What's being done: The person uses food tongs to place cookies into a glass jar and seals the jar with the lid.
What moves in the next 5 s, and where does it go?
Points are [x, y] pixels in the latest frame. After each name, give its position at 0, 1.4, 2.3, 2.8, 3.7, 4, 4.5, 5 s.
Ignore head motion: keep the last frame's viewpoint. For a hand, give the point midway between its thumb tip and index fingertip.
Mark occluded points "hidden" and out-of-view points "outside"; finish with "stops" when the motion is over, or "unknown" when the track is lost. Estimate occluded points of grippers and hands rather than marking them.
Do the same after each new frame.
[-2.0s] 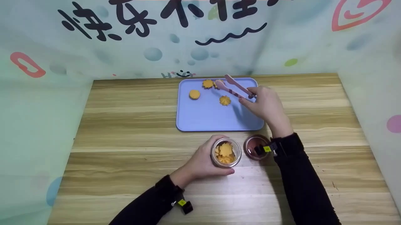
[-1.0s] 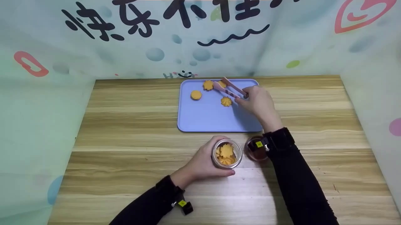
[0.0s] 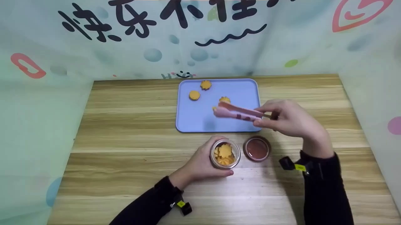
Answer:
pink food tongs: [246, 114] [252, 149] [251, 140] [250, 108] [241, 106] stops
flower-shaped cookie: [219, 110] [224, 151] stops
right hand: [253, 116] [262, 148] [259, 139] [256, 111] [245, 109] [245, 110] [245, 110] [248, 114]

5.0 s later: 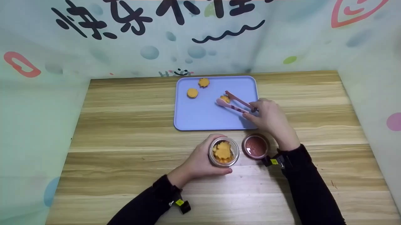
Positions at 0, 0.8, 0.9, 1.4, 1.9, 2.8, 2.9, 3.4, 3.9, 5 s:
pink food tongs: [240, 106] [241, 106] [241, 106] [241, 104] [247, 99] [256, 135] [256, 136] [254, 141] [254, 140] [247, 119]
swirled ridged cookie: [225, 99] [225, 99] [225, 99] [225, 97] [228, 90] [224, 137] [224, 140] [224, 143] [223, 146] [221, 147]
right hand: [247, 111] [247, 111] [247, 111] [247, 110] [251, 104] [264, 134] [264, 136] [261, 140] [261, 139] [253, 120]

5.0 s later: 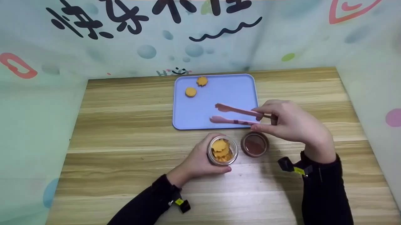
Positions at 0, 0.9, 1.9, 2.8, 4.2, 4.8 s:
pink food tongs: [246, 117] [222, 88] [217, 89] [248, 109] [254, 142] [255, 146]
scalloped cookie: [202, 81] [202, 81] [202, 82] [218, 104] [221, 146] [222, 150]
right hand: [251, 118] [226, 91] [222, 93] [257, 111] [261, 142] [262, 144]

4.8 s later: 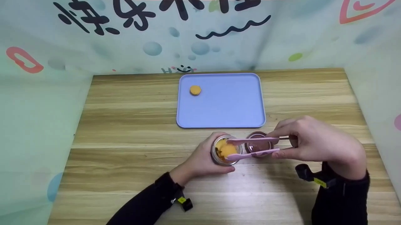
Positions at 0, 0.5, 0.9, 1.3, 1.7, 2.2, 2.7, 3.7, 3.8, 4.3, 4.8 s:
pink food tongs: [260, 146] [259, 145] [258, 147] [255, 148] [257, 147] [257, 144] [257, 142] [255, 136] [253, 130] [234, 98] [214, 91]
right hand: [267, 145] [266, 145] [265, 146] [262, 148] [264, 146] [266, 143] [265, 140] [262, 134] [260, 129] [239, 102] [218, 93]

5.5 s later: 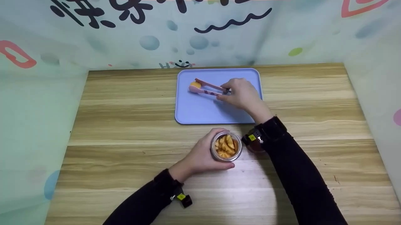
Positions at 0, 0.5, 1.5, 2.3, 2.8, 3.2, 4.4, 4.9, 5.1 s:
pink food tongs: [213, 90] [243, 96] [255, 142] [255, 141] [255, 140] [252, 143] [274, 80] [283, 85] [284, 88]
round cookie: [195, 86] [214, 91] [225, 144] [222, 143] [221, 143] [219, 144] stops
right hand: [218, 89] [249, 99] [262, 141] [261, 141] [262, 141] [255, 142] [276, 84] [284, 89] [284, 92]

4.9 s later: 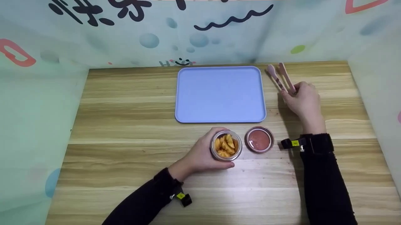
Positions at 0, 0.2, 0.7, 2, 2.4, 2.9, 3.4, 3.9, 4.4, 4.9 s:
pink food tongs: [284, 84] [285, 87] [283, 95] [286, 101] stops
reddish-brown jar lid: [259, 139] [259, 139] [259, 139] [258, 136] [253, 115] [229, 132] [226, 145] stops
right hand: [286, 87] [286, 90] [283, 94] [253, 132] [250, 108] [229, 126] [230, 143] [224, 147] stops

